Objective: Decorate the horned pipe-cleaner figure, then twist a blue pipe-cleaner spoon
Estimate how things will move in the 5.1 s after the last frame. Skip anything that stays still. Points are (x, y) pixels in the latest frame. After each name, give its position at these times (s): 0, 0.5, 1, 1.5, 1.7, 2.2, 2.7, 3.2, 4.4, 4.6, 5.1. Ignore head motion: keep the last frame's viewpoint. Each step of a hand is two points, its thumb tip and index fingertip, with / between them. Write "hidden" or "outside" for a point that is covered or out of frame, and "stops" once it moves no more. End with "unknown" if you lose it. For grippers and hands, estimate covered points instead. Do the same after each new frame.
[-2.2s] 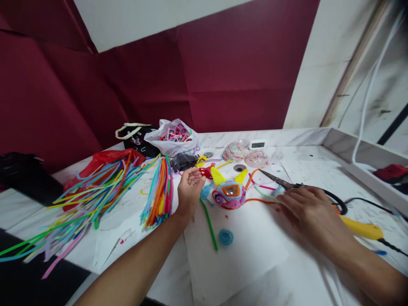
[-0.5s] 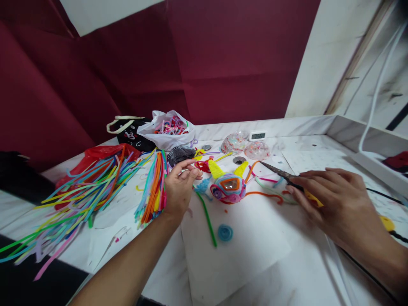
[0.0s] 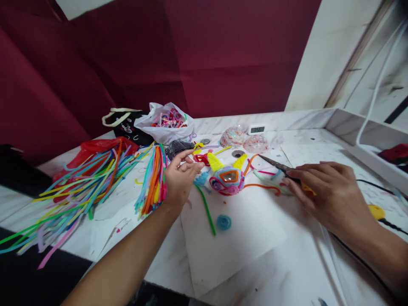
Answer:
left hand: (204, 165)/(193, 152) (208, 169)/(198, 154) (206, 171)/(199, 156) (206, 171)/(197, 154) (207, 168)/(194, 152) (206, 168)/(195, 152) (205, 168)/(194, 153) (206, 169)/(194, 154) (205, 169)/(193, 153) (205, 169)/(194, 154) (197, 166)/(185, 149)
right hand: (286, 182)/(287, 179) (279, 187)/(277, 184) (252, 170)/(249, 171) (265, 159)/(267, 161) (273, 152)/(273, 154) (273, 156)/(274, 155) (277, 151)/(277, 150) (276, 155)/(278, 157) (274, 157)/(274, 159) stops

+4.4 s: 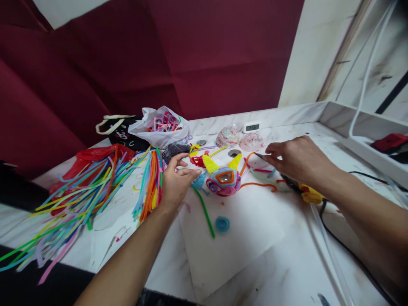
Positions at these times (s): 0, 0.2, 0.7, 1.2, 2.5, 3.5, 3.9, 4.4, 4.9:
hooked orange pipe cleaner: (259, 184) (259, 184) (259, 184) (259, 184) (254, 195) (248, 217) (261, 216) stops
left hand: (201, 171)/(188, 156) (200, 171)/(189, 156) (193, 168)/(179, 152) (201, 172)/(194, 160) (188, 165)/(188, 152) (182, 200)/(184, 198) (183, 202)/(178, 187) (198, 200)/(186, 180) (198, 203)/(196, 204)
right hand: (268, 155)/(269, 157) (268, 155)/(270, 157) (268, 156)/(269, 158) (262, 168)/(257, 172) (265, 191)/(267, 196) (260, 214)/(259, 212) (262, 218)/(263, 220) (264, 217)/(270, 224) (265, 220)/(270, 228)

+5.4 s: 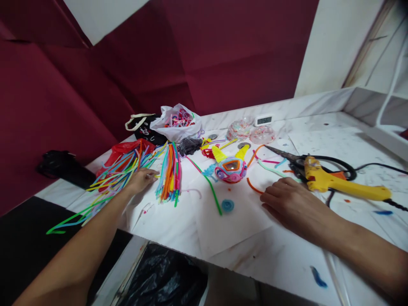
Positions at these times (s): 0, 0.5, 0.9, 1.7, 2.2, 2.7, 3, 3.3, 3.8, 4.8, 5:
short yellow pipe cleaner: (156, 178) (143, 165) (219, 179) (235, 198) (240, 202) (241, 205) (235, 179) (227, 168) (227, 168) (231, 168) (231, 166)
left hand: (158, 179)/(157, 175) (146, 164)/(145, 165) (212, 180)/(215, 179) (232, 200)/(235, 201) (237, 201)/(238, 205) (234, 205)/(238, 207) (228, 177)/(229, 181) (217, 160)/(219, 164) (218, 168)/(224, 167) (222, 172)/(229, 167) (219, 170)/(225, 163)
right hand: (264, 201)/(269, 210) (266, 198)/(268, 206) (254, 191)/(246, 181) (236, 203)/(241, 207) (250, 203)/(245, 211) (249, 209)/(251, 215) (243, 179)/(243, 185) (238, 166)/(237, 170) (237, 165)/(235, 169) (240, 167)/(241, 168) (240, 164)/(242, 166)

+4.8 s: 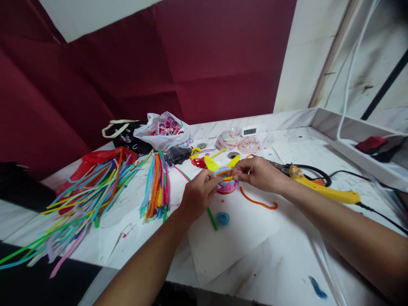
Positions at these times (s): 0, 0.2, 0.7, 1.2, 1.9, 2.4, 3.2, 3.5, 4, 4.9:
short yellow pipe cleaner: (227, 178) (227, 176) (243, 197) (239, 212) (237, 213) (238, 210) (241, 210) stops
short hot-pink pipe cleaner: (259, 170) (259, 170) (259, 170) (259, 170) (259, 170) (259, 170) (259, 170) (259, 170) (259, 170) (242, 137)
left hand: (217, 183)/(224, 178) (215, 181)/(220, 174) (198, 171)/(198, 171) (183, 176)/(189, 171) unknown
right hand: (236, 177)/(236, 179) (236, 174)/(237, 176) (250, 195)/(254, 197) (252, 208)/(252, 214) (252, 211)/(248, 217) (252, 206)/(247, 212) (237, 215)/(240, 220) (237, 218)/(240, 223) (238, 214)/(240, 220) (261, 177)/(254, 179)

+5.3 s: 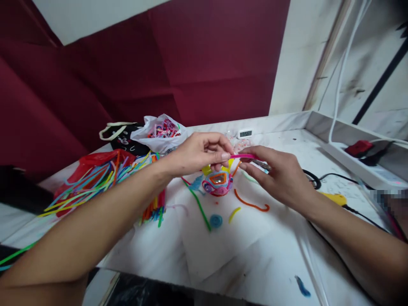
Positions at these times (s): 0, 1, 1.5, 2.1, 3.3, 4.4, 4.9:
short hot-pink pipe cleaner: (242, 156) (215, 174) (215, 176) (215, 175) (213, 183) stops
left hand: (232, 158)/(232, 156) (207, 178)/(209, 179) (204, 185)/(209, 179) (206, 187)/(211, 179) (206, 189)/(209, 187) (205, 184)/(208, 178) (207, 187)/(210, 181)
right hand: (244, 165)/(241, 156) (228, 173)/(228, 176) (229, 176)/(231, 181) (226, 174)/(231, 179) (218, 188)/(216, 188) (227, 184)/(219, 183) (226, 182)/(221, 184)

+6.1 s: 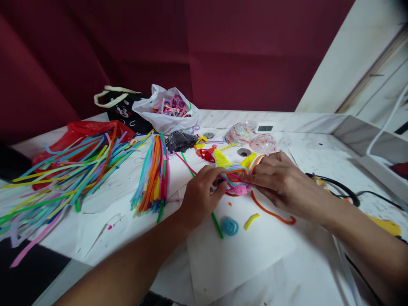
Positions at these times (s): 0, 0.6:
left hand: (224, 182)/(227, 172) (228, 180)/(215, 163)
right hand: (255, 184)/(236, 181) (258, 181)/(245, 180)

